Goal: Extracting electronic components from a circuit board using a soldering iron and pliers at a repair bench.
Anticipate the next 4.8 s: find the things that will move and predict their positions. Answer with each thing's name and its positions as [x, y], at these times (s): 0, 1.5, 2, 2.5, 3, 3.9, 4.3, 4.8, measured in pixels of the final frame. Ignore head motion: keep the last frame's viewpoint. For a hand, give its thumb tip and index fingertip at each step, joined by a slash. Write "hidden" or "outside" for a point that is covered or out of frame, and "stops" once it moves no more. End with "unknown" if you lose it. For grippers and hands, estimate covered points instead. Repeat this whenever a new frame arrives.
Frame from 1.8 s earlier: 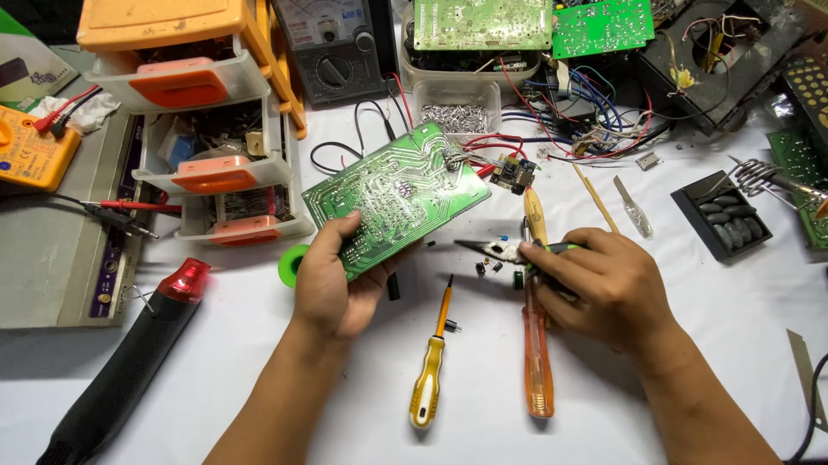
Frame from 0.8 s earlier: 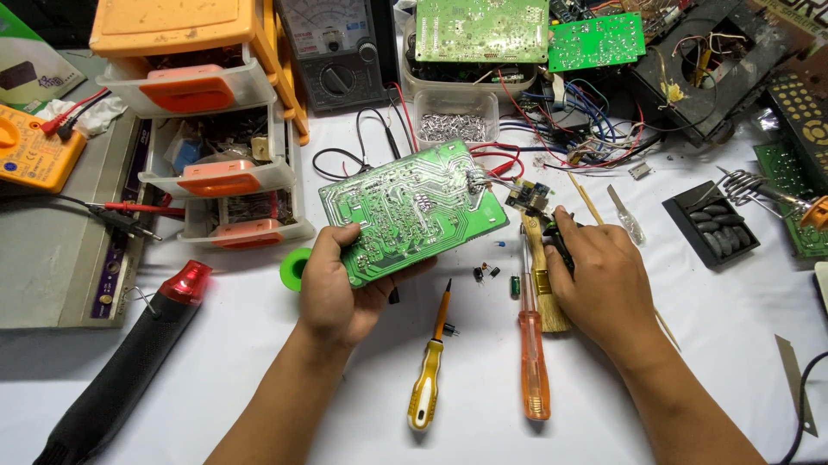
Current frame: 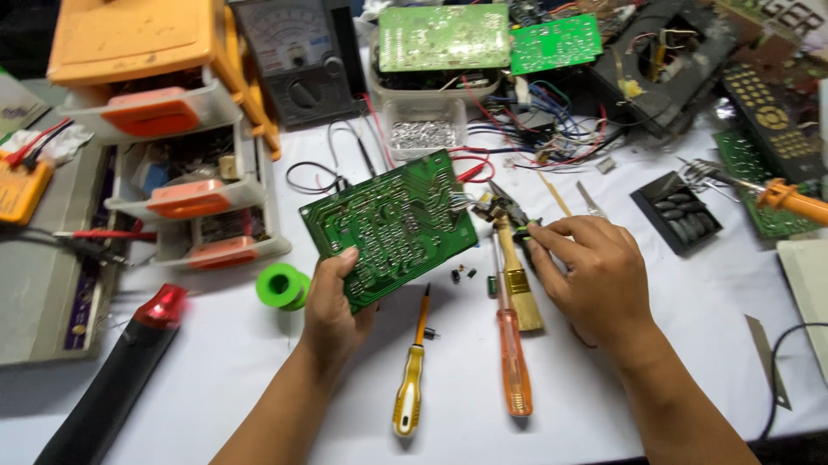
orange soldering iron: [787, 199] hidden [588, 264] [558, 268] [557, 266] [547, 269] stops
left hand: [357, 255]/[368, 234] [370, 243]/[372, 223] [360, 235]/[375, 218] stops

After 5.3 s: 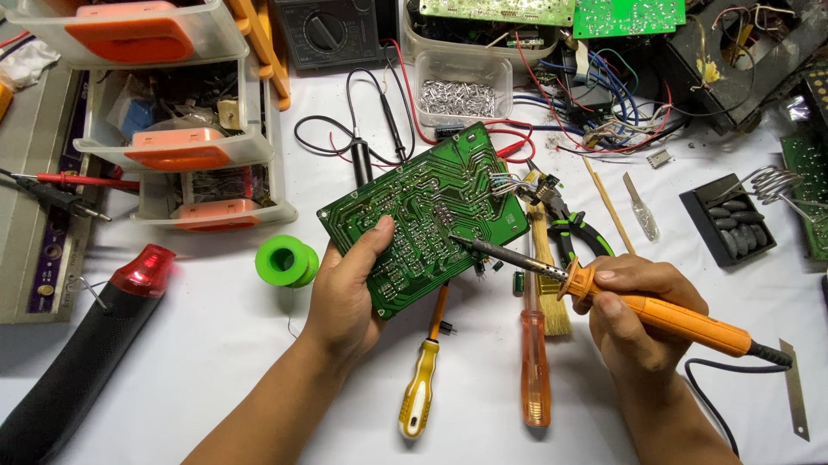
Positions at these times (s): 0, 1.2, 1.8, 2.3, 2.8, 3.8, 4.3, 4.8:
dark green circuit board with wired connector: [423, 220] [424, 224] [421, 224] [421, 225] [422, 225] [422, 226] [417, 225] [406, 220]
orange soldering iron: [609, 293] [612, 295] [617, 295] [611, 294] [611, 293] [618, 296] outside outside
left hand: [388, 225]/[396, 201] [389, 224]/[398, 204] [390, 225]/[396, 202] [389, 225]/[393, 203] [389, 225]/[393, 203] [387, 223]/[395, 200] [383, 223]/[393, 202] [375, 218]/[377, 195]
right hand: [608, 298]/[612, 282] [612, 301]/[612, 285] [616, 301]/[615, 285] [611, 298]/[610, 282] [612, 300]/[611, 283] [617, 295]/[613, 281] outside outside

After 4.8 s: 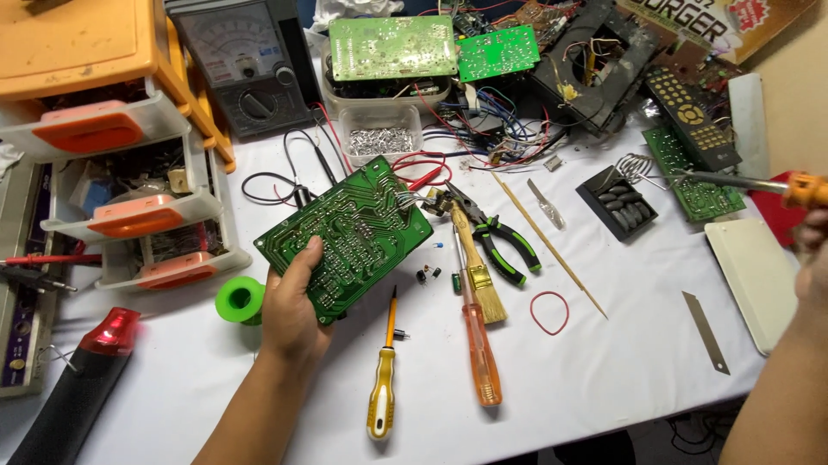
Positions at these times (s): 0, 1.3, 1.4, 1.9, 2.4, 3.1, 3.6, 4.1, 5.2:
dark green circuit board with wired connector: [344, 240] [341, 238] [344, 240] [375, 267] [385, 259] [393, 291] [391, 303] stops
orange soldering iron: [809, 190] [720, 192] stops
left hand: [315, 241]/[317, 224] [307, 241]/[313, 221] [310, 241]/[319, 222] [345, 254]/[356, 236] [309, 236]/[365, 231] unknown
right hand: outside/[818, 189] [688, 266]/[715, 260] [654, 275]/[678, 254] [426, 304]/[391, 189] [426, 310]/[411, 185] [425, 328]/[415, 208] [421, 338]/[410, 218] [422, 333]/[413, 215] [424, 329]/[420, 214]

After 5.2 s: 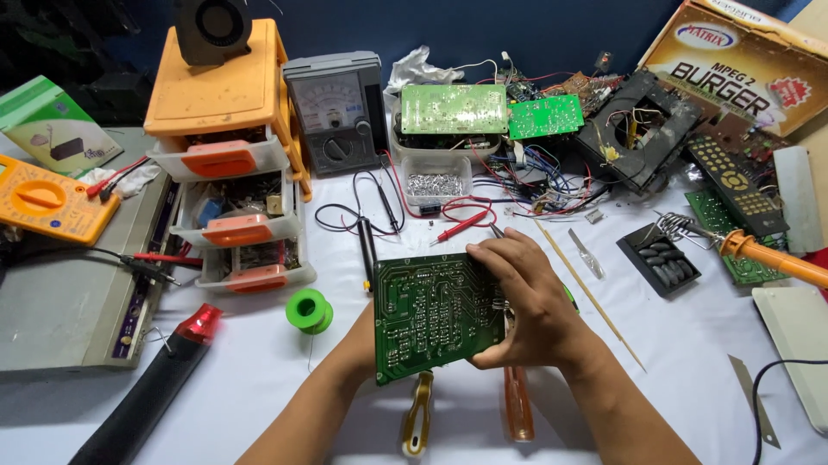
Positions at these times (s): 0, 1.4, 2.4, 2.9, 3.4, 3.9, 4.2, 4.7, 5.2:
dark green circuit board with wired connector: [439, 314] [439, 289] stops

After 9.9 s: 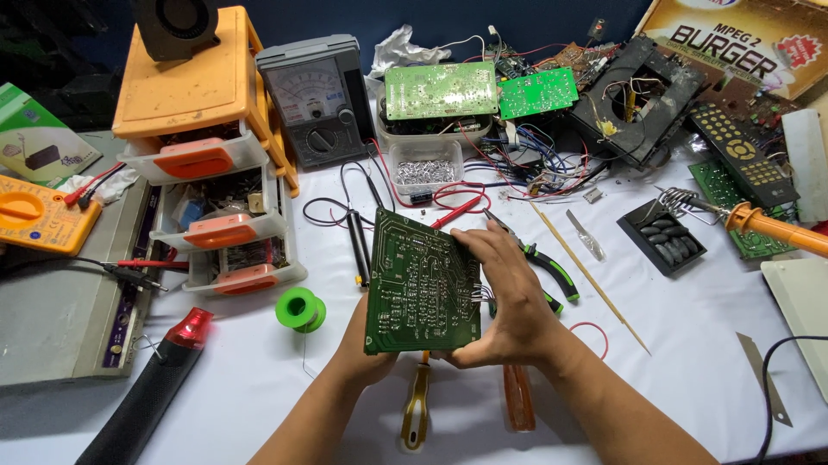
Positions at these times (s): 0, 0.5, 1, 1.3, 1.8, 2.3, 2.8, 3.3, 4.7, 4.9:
dark green circuit board with wired connector: [423, 284] [420, 290] [419, 287] [421, 292] [422, 295] [411, 269] [378, 246] [372, 251] [398, 269] [393, 271]
green and black needle-nose pliers: [530, 256] [530, 256] [530, 256] [530, 256] [530, 256] [530, 256] [530, 256] [519, 261] [434, 293] [438, 294]
right hand: [443, 348]/[454, 229] [439, 353]/[453, 232] [435, 345]/[461, 229] [436, 347]/[454, 231] [432, 342]/[457, 226] [419, 345]/[457, 217] [527, 254]/[542, 217] [517, 268]/[536, 242] [442, 315]/[429, 280] [444, 318]/[430, 284]

